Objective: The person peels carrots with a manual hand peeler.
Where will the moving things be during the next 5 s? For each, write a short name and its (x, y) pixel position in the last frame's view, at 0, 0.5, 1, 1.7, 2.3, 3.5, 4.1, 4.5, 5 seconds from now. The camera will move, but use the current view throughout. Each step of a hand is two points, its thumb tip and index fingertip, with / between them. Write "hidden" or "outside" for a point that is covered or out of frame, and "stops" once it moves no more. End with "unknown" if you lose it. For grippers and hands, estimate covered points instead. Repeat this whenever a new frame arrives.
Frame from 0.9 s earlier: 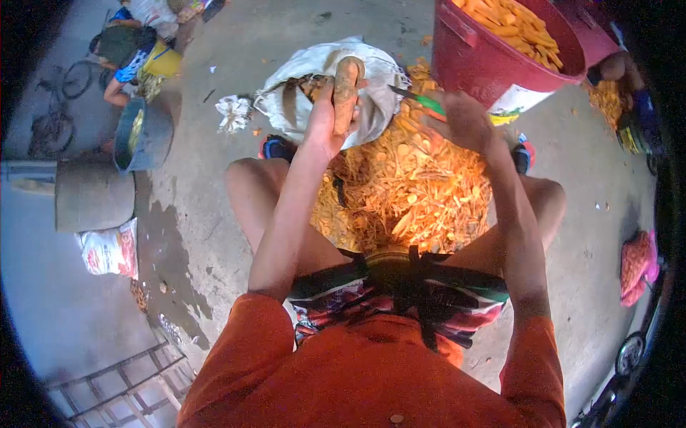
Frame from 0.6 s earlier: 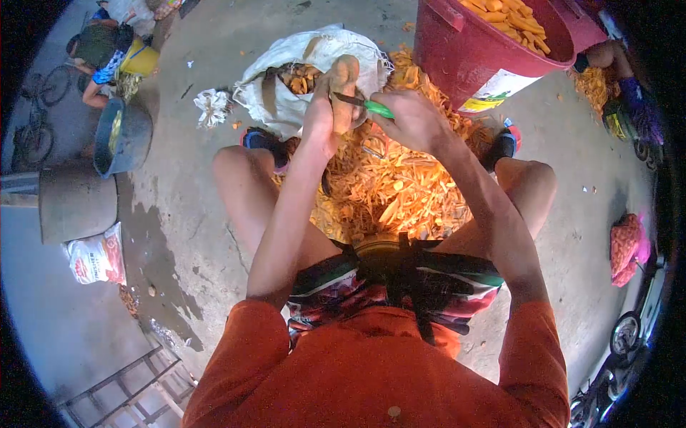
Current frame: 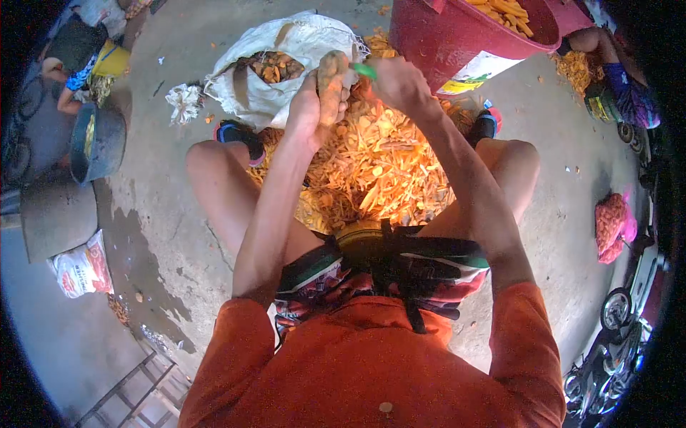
carrot: (331, 90) (324, 89) (327, 93) (311, 83) (337, 92) (334, 99) (331, 92) (296, 69) (326, 87)
green-handled knife: (355, 66) (359, 86) (346, 84) (409, 61) (355, 101) (352, 94) (370, 80) (408, 51) (367, 73)
orange-red plastic hand peeler: hidden hidden hidden (408, 98) hidden (377, 125) (379, 111) (401, 91) (373, 117)
left hand: (315, 72)/(335, 72) (306, 74)/(330, 78) (316, 82)/(335, 83) (329, 83)/(324, 75) (354, 112)/(348, 105) (341, 123)/(330, 110) (341, 108)/(341, 111) (303, 82)/(288, 64) (339, 89)/(327, 83)
right hand: (374, 76)/(368, 68) (364, 100)/(366, 94) (369, 94)/(365, 83) (406, 71)/(418, 73) (372, 108)/(370, 98) (373, 101)/(370, 87) (380, 96)/(379, 85) (407, 64)/(414, 60) (367, 93)/(374, 83)

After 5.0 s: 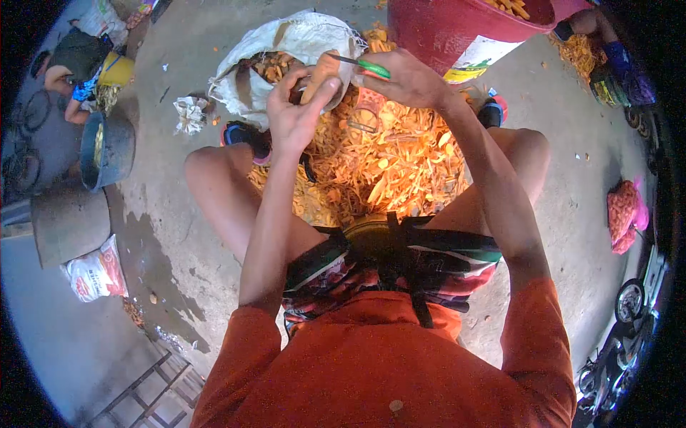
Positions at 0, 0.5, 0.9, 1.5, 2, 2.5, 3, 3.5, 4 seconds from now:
carrot: (319, 79) (305, 92) (313, 110) (317, 103) (321, 106) (323, 111) (321, 92) (330, 103) (325, 108)
green-handled knife: (359, 63) (404, 42) (372, 60) (367, 57) (367, 63) (413, 23) (365, 57) (381, 49) (414, 24)
orange-red plastic hand peeler: (368, 106) (413, 75) (345, 101) (343, 97) (344, 101) (376, 41) (341, 96) (353, 84) (377, 40)
left hand: (331, 81)/(321, 76) (302, 72)/(305, 60) (303, 68)/(327, 71) (312, 65)/(328, 65) (322, 63)/(340, 66) (322, 75)/(339, 79) (315, 64)/(335, 62) (331, 67)/(347, 70) (323, 73)/(343, 73)
right hand: (360, 83)/(367, 72) (404, 60)/(409, 55) (348, 104)/(336, 84) (350, 97)/(340, 79) (353, 93)/(342, 75) (373, 47)/(370, 33) (346, 93)/(340, 76) (358, 80)/(350, 63) (375, 45)/(372, 30)

